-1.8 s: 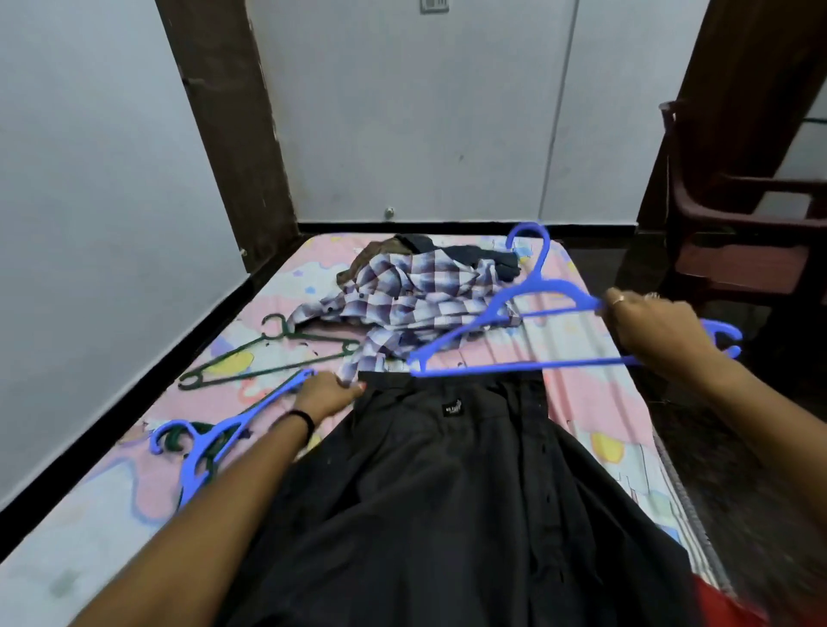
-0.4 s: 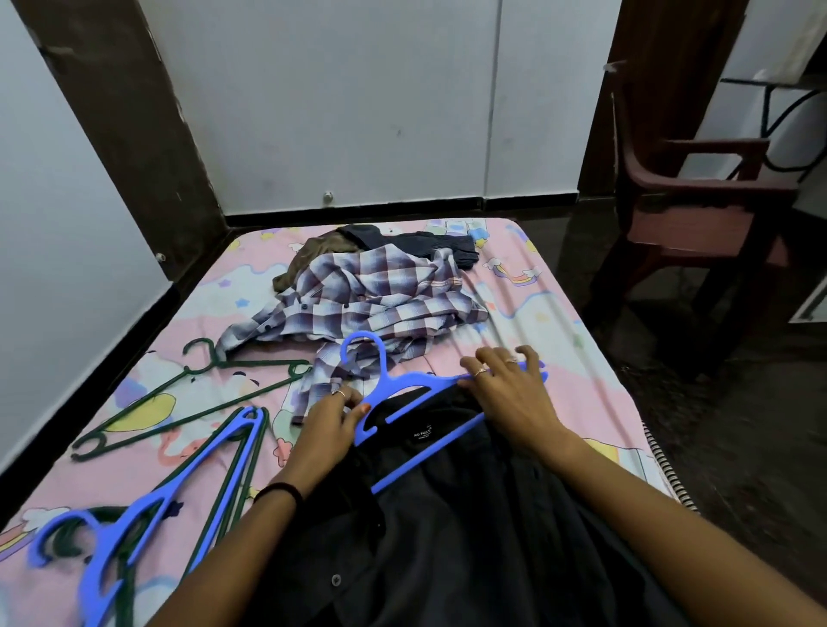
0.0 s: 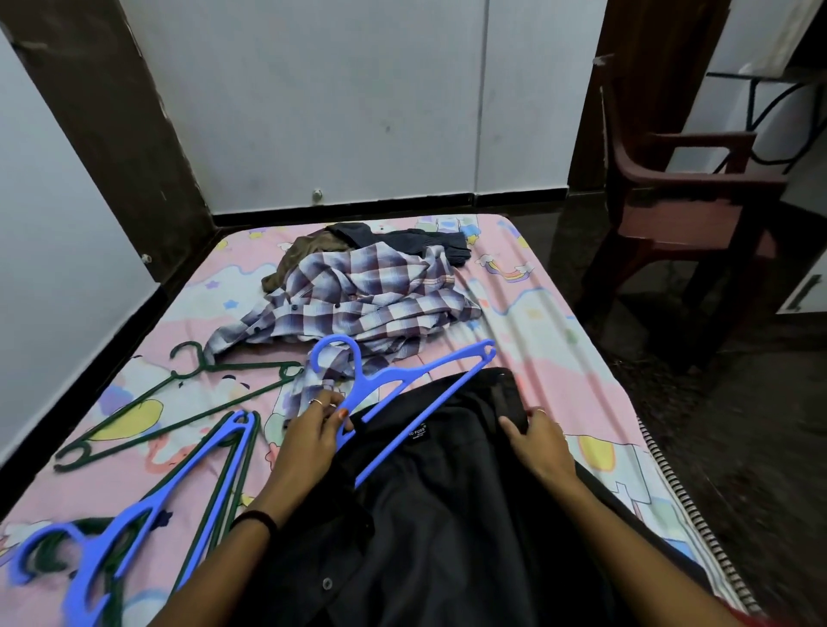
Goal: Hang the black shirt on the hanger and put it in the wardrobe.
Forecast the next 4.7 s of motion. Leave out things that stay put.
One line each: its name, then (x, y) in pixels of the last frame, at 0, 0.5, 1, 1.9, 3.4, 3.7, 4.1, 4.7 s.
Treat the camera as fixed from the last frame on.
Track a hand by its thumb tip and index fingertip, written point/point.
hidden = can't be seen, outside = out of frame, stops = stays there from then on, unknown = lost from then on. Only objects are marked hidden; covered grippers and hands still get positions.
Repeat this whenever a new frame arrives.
black button-up shirt: (446, 530) (460, 537) (467, 536) (380, 391) (460, 454) (432, 533) (430, 507) (460, 557)
blue plastic hanger: (381, 380) (383, 390) (399, 316) hidden outside (410, 317) (413, 365) (418, 406)
left hand: (341, 407)/(345, 410) (342, 410)/(348, 398) (357, 332)/(355, 347) unknown
right hand: (503, 419)/(521, 423) (543, 336)/(538, 342) (583, 237)/(567, 231) outside (729, 71)/(715, 87) (505, 351)/(508, 336) (480, 385)/(489, 385) (487, 411)/(494, 412)

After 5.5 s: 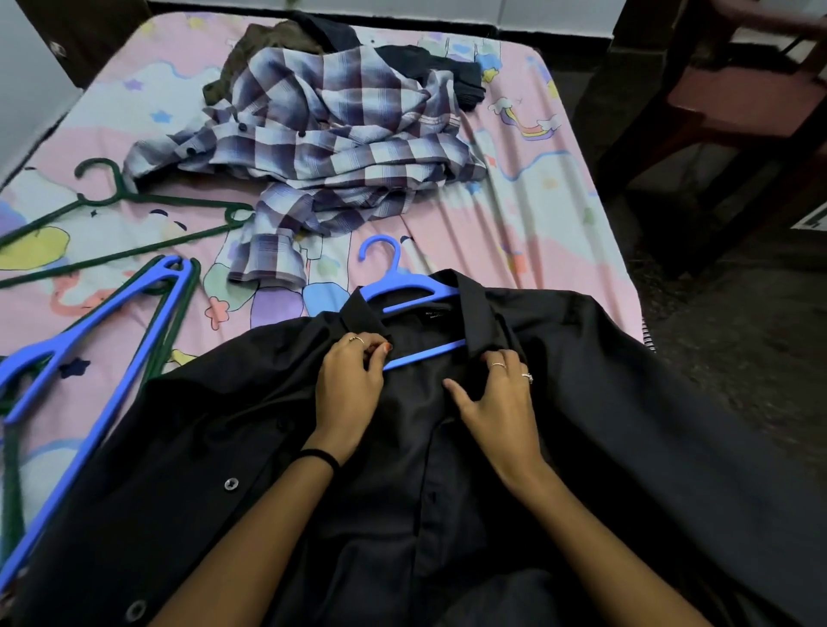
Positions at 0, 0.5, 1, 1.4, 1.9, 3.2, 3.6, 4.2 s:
black button-up shirt: (426, 478) (433, 466) (438, 468) (446, 480) (457, 489) (468, 469) (455, 470) (448, 483)
left hand: (382, 345)/(385, 346) (387, 343)/(385, 350) (390, 343)/(391, 348) (408, 365)/(407, 359) (420, 370)/(437, 358) (432, 370)/(442, 356) (430, 368)/(432, 358) (434, 377)/(434, 366)
right hand: (449, 381)/(479, 364) (491, 351)/(490, 357) (501, 336)/(509, 334) (463, 367)/(469, 360) (465, 368)/(470, 362) (448, 365)/(452, 370) (442, 372)/(442, 368) (439, 374)/(439, 370)

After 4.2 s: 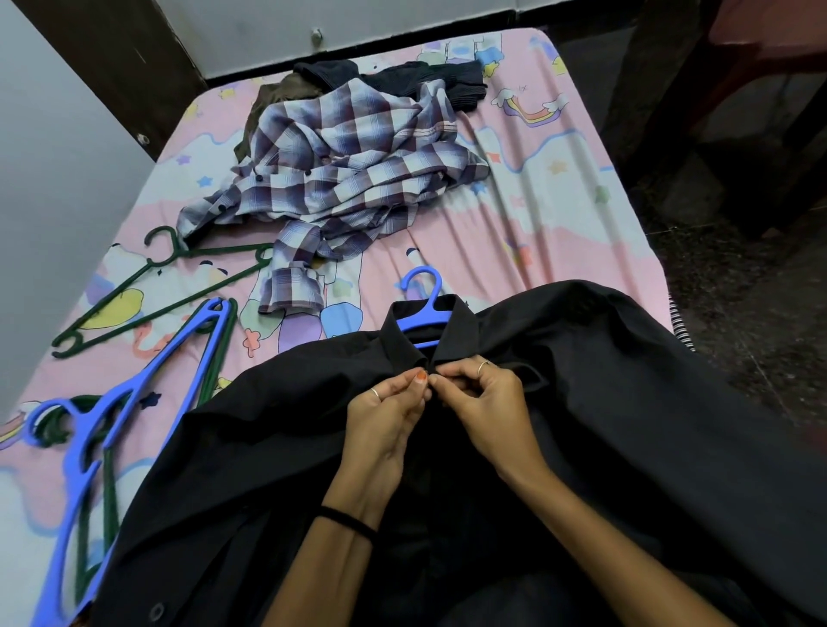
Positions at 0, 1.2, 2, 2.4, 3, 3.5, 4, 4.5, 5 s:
black button-up shirt: (446, 485) (448, 480) (454, 480) (445, 499) (444, 604) outside outside (466, 597) (464, 596)
left hand: (427, 383)/(427, 372) (431, 375)/(434, 373) (428, 365)/(417, 369) (388, 356)/(390, 352) (245, 534)/(216, 506) (240, 466)/(223, 467) (391, 612)/(376, 572) (420, 476)/(413, 447) (407, 487)/(411, 476)
right hand: (432, 379)/(432, 375) (431, 377)/(435, 385) (436, 369)/(452, 370) (466, 355)/(477, 357) (578, 558)/(605, 491) (524, 597)/(517, 602) outside (489, 453)/(498, 399) (479, 447)/(472, 434)

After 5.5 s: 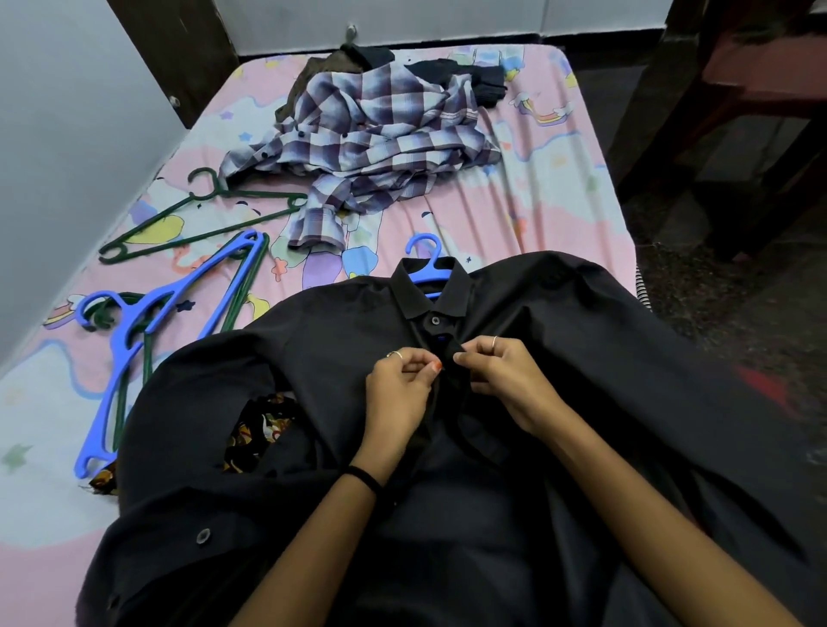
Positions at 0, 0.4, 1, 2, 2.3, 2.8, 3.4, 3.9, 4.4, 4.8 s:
black button-up shirt: (446, 459) (454, 459) (456, 463) (457, 457) (456, 454) (456, 456) (448, 444) (441, 436) (460, 446) (461, 449)
left hand: (434, 363)/(441, 363) (427, 377)/(433, 375) (432, 371)/(439, 363) (436, 357)/(434, 353) (434, 360)/(442, 360) (436, 347)/(444, 357) (439, 284)/(441, 296) (459, 265)/(454, 276) (459, 369)/(437, 368) (428, 376)/(454, 339)
right hand: (452, 355)/(458, 358) (445, 371)/(455, 371) (445, 372)/(455, 373) (453, 356)/(445, 361) (447, 362)/(444, 363) (443, 356)/(445, 361) (475, 317)/(481, 327) (468, 339)/(472, 342) (466, 354)/(465, 358) (471, 356)/(463, 359)

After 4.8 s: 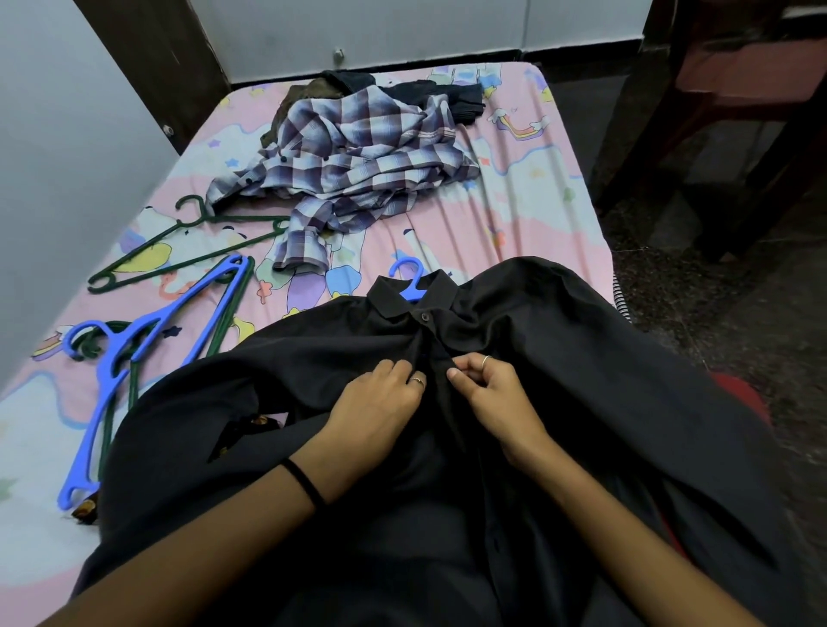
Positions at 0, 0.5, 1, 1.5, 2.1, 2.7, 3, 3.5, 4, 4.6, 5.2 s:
black button-up shirt: (439, 465) (432, 467) (437, 470) (433, 469) (438, 470) (439, 471) (438, 472) (437, 473) (439, 474) (430, 477) (426, 455)
left hand: (404, 393)/(429, 355) (391, 377)/(416, 370) (418, 384)/(427, 378) (422, 389)/(427, 381) (435, 380)/(434, 372) (434, 378)/(431, 373) (430, 382)/(434, 377) (431, 370)/(430, 383) (424, 371)/(431, 387) (429, 356)/(431, 371) (436, 322)/(430, 333)
right hand: (447, 372)/(439, 374) (436, 380)/(432, 376) (429, 385)/(433, 388) (428, 387)/(432, 390) (436, 376)/(437, 380) (443, 375)/(436, 377) (441, 380)/(438, 385) (433, 380)/(440, 392) (439, 381)/(437, 385) (421, 391)/(447, 377) (457, 382)/(455, 385)

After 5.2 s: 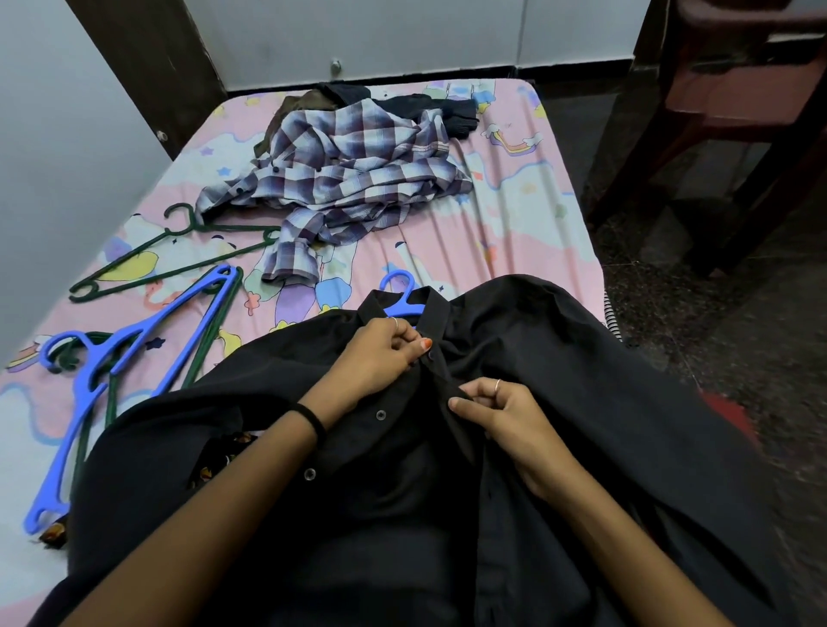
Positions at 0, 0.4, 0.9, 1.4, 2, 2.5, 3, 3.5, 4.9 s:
black button-up shirt: (413, 478) (419, 477) (421, 483) (419, 492) (419, 494) (414, 511) (437, 525) (449, 523) (464, 523)
left hand: (426, 340)/(420, 351) (410, 342)/(409, 348) (376, 434)/(388, 420) (369, 440)/(366, 429) (381, 437)/(367, 441) (433, 464)/(424, 465) (469, 435)/(471, 434) (466, 445)/(476, 441) (469, 445)/(481, 438)
right hand: (446, 403)/(445, 405) (446, 400)/(447, 401) (458, 415)/(447, 418) (456, 417)/(448, 418) (453, 425)/(456, 428) (476, 454)/(479, 443) (472, 436)/(474, 432) (463, 448)/(470, 449) (471, 453)/(475, 458)

